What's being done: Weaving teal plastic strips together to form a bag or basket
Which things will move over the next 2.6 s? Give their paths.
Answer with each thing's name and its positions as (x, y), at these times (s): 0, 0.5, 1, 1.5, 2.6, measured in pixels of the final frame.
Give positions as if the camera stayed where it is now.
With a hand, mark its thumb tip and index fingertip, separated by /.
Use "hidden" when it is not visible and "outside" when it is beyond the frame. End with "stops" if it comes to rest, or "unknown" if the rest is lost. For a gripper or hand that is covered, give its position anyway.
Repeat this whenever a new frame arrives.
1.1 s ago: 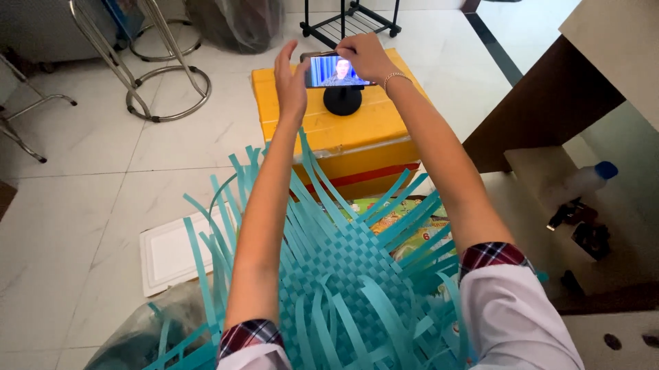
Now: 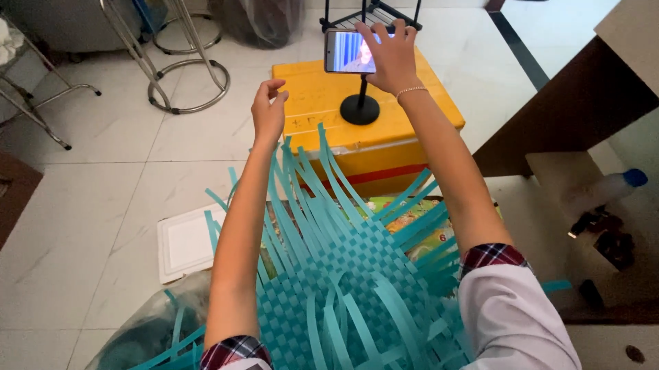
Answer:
left hand: (285, 93)/(285, 83) (324, 57)/(309, 41) (343, 53)/(325, 38) (341, 55)/(321, 40) (336, 54)/(323, 40)
right hand: (368, 73)/(360, 25) (429, 22)/(430, 4) (414, 61)/(414, 47) (411, 60)/(410, 51) (413, 59)/(409, 51)

